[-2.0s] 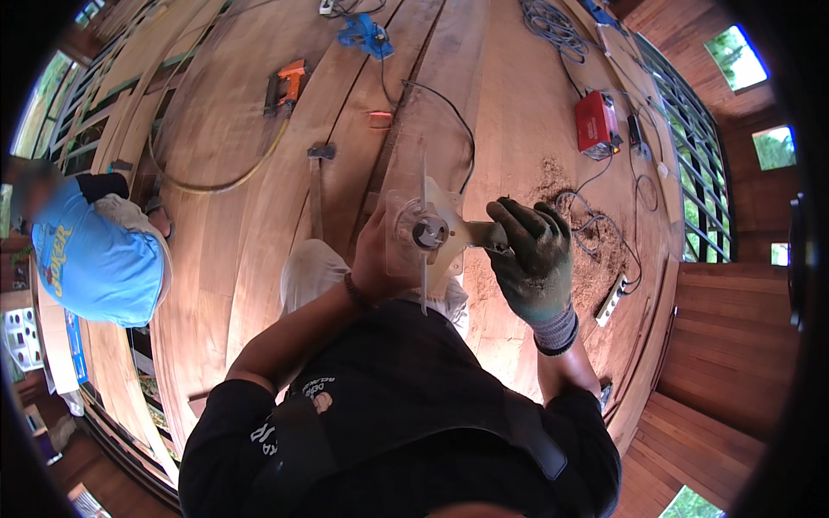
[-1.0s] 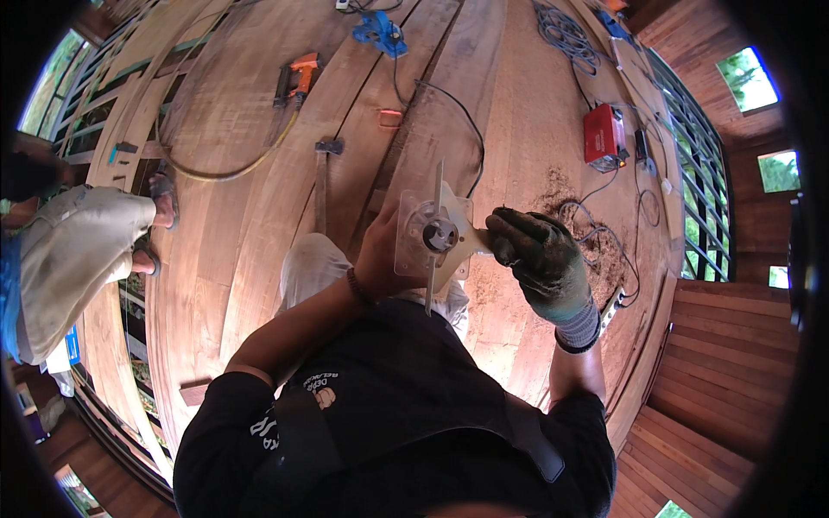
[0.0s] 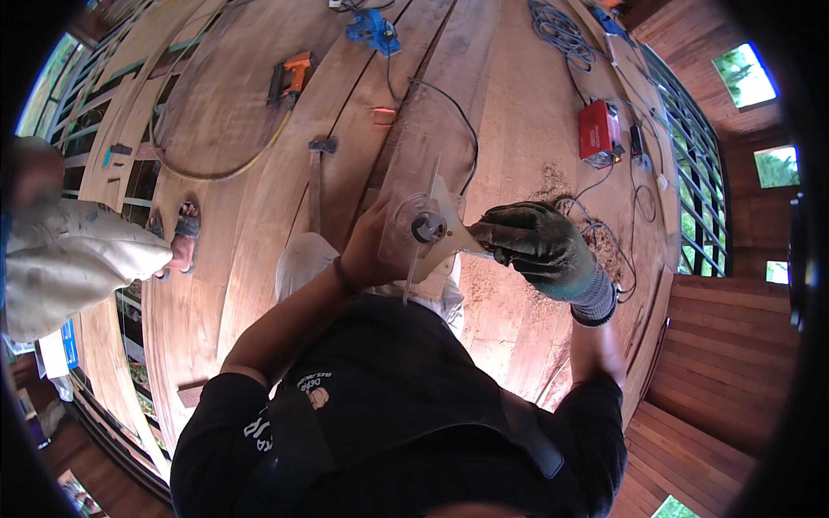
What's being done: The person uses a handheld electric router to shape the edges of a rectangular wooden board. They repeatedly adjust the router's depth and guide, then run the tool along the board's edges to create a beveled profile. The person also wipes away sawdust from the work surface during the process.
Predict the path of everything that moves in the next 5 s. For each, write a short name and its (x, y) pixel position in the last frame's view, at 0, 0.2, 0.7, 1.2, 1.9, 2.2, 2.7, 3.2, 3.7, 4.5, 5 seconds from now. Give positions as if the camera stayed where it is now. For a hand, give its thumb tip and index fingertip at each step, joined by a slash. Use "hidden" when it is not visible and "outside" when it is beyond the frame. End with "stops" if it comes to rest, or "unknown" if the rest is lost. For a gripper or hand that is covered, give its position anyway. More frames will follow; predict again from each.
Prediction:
blue and silver trim router with edge guide: (426, 228) (427, 228) (415, 227) (417, 231) (421, 240) (425, 235) (426, 237) (431, 246) (431, 245) (421, 235) (406, 209)
left hand: (433, 259)/(430, 213) (431, 263)/(430, 211) (427, 255)/(421, 211) (427, 262)/(421, 217) (429, 268)/(425, 222) (428, 261)/(426, 218) (428, 260)/(427, 222) (429, 263)/(428, 228) (432, 265)/(425, 228) (427, 268)/(423, 221) (419, 241)/(416, 199)
right hand: (502, 255)/(485, 230) (501, 250)/(480, 233) (491, 268)/(497, 226) (497, 270)/(491, 234) (495, 274)/(493, 261) (501, 269)/(491, 256) (499, 267)/(490, 254) (488, 250)/(495, 245) (488, 246)/(486, 234) (486, 273)/(478, 231) (505, 254)/(515, 217)

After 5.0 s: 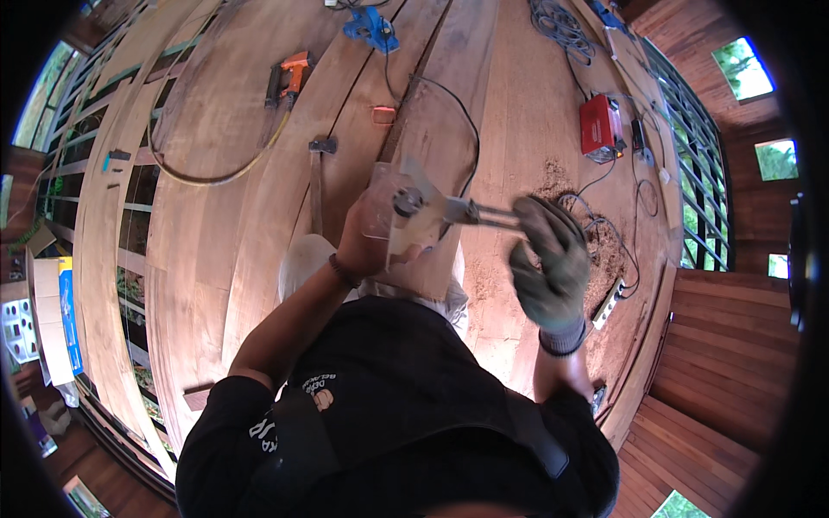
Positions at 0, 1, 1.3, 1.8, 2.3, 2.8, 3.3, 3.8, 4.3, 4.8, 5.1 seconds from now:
blue and silver trim router with edge guide: (407, 207) (510, 209) (549, 228) (572, 213) (662, 106) (670, 86) (664, 70) (656, 63) (627, 46) (604, 22) (637, 62)
long wooden board: (438, 123) (438, 123) (438, 123) (447, 152) (475, 101) (497, 67) (500, 49) (491, 39) (474, 24) (422, 6) (489, 48)
left hand: (421, 240)/(417, 197) (479, 235)/(522, 226) (383, 232)/(361, 226) (373, 242)/(378, 229) (341, 170)/(384, 126) (325, 113)/(359, 104) (324, 73)/(383, 59) (315, 45)/(360, 53) (266, 22)/(333, 7) (228, 25)/outside (321, 57)/(362, 62)
right hand: (508, 252)/(518, 214) (548, 199)/(492, 180) (573, 241)/(535, 194) (583, 228)/(567, 179) (691, 98)/(672, 63) (715, 60)/(694, 35) (712, 33)/(689, 6) unknown

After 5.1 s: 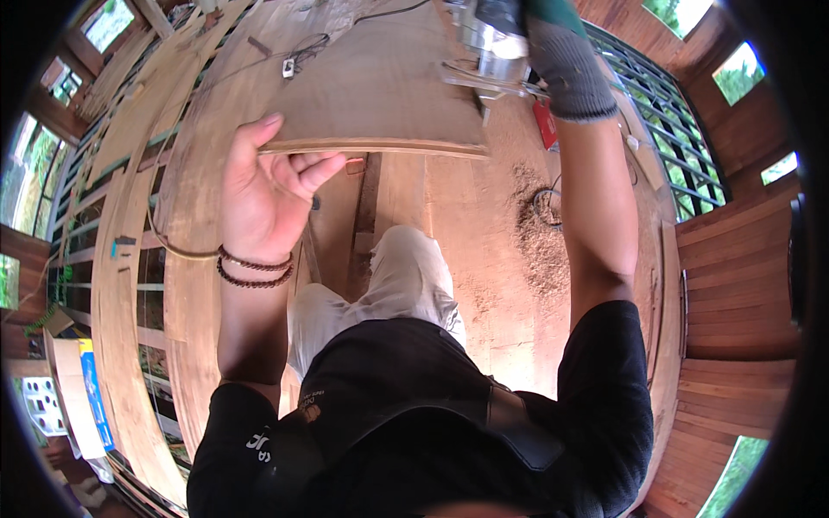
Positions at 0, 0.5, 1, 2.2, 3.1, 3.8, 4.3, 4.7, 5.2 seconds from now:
blue and silver trim router with edge guide: (496, 32) (525, 32) (530, 43) (413, 228) (391, 237) stops
long wooden board: (382, 78) (402, 76) (400, 96) (399, 138) stops
left hand: (261, 119)/(288, 116) (294, 116)/(307, 119) (308, 156)/(328, 148) (422, 241)/(433, 221) (413, 261)/(392, 219) stops
right hand: outside outside outside (447, 187)/(406, 186) (462, 256)/(455, 233) (467, 260)/(439, 224) (464, 267)/(434, 222) (469, 273)/(453, 216) (472, 275)/(460, 229)

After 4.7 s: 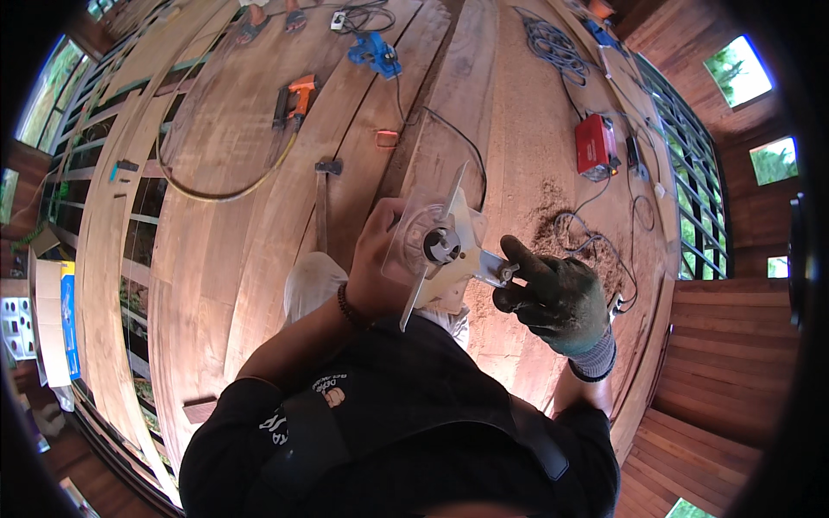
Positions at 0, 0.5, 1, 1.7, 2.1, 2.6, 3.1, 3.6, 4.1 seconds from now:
right hand: (507, 300)/(510, 242) (508, 302)/(512, 255) (502, 295)/(499, 256) (498, 306)/(497, 292) (495, 301)/(505, 260) (500, 303)/(506, 256) (511, 292)/(508, 253) (495, 303)/(504, 255) (512, 310)/(505, 279)

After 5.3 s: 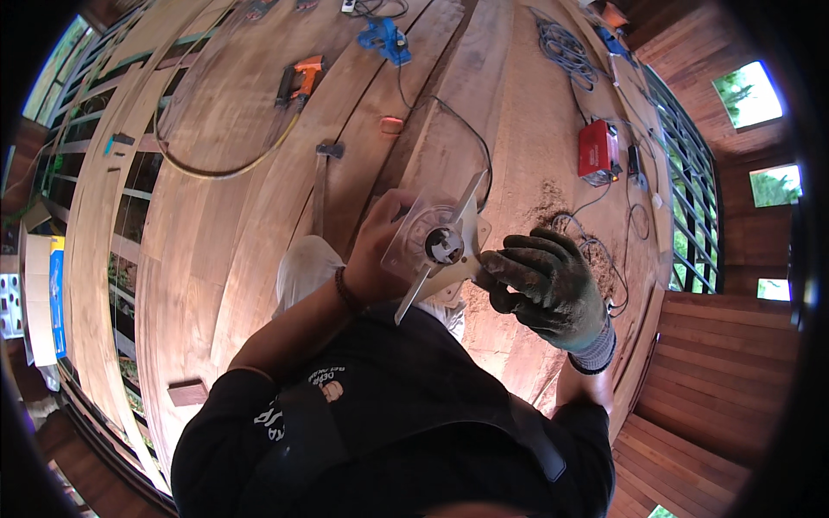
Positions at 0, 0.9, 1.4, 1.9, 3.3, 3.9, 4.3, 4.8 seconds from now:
blue and silver trim router with edge guide: (439, 243) (435, 241) (474, 239) (536, 213) (646, 103) (653, 91) (649, 79) (626, 52)
long wooden board: (457, 122) (457, 122) (457, 122) (457, 122) (519, 97) (525, 71) (530, 65) (499, 46)
left hand: (444, 260)/(447, 216) (440, 256)/(441, 219) (477, 255)/(489, 213) (420, 211)/(414, 164) (378, 140)/(423, 123) (370, 90)/(409, 89) (364, 72)/(413, 89) (328, 26)/(389, 25)
right hand: (501, 302)/(490, 257) (486, 290)/(498, 261) (499, 231)/(472, 220) (587, 223)/(526, 176) (678, 80)/(657, 61) (687, 41)/(665, 26) (685, 33)/(660, 12) outside

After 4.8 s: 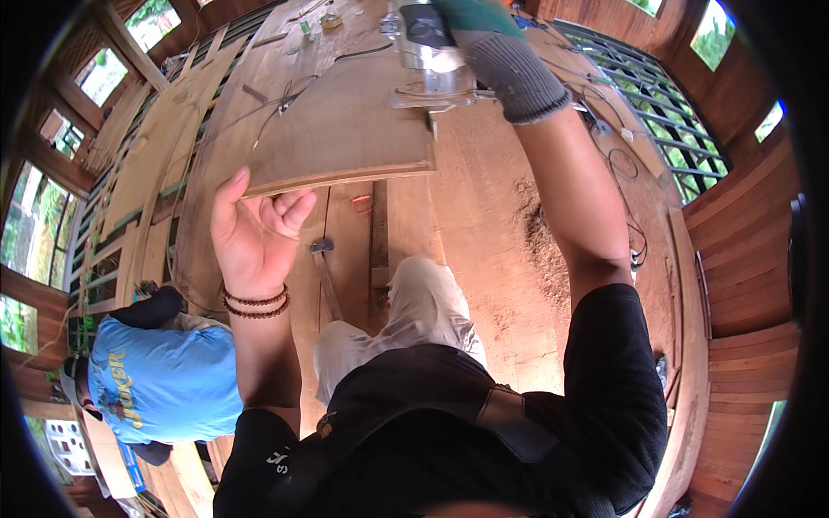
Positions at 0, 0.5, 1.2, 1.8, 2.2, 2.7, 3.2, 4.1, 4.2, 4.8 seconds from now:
blue and silver trim router with edge guide: (434, 45) (388, 31) (450, 45) (429, 58) (417, 67) (451, 69) (461, 65) (501, 86) (512, 107) (492, 231)
long wooden board: (343, 119) (292, 113) (352, 124) (344, 128) (312, 128) (361, 124) (371, 123) (402, 173) (407, 188) (409, 190)
left hand: (232, 176)/(267, 154) (187, 171)/(224, 138) (237, 177)/(275, 155) (224, 182)/(261, 150) (200, 186)/(238, 147) (239, 172)/(275, 147) (252, 177)/(292, 146) (363, 284)/(376, 270) (385, 304)/(393, 294) (396, 315)/(385, 303)
right hand: outside outside outside outside outside outside outside (514, 47)/(491, 45) (538, 72)/(501, 71) (512, 216)/(495, 206)

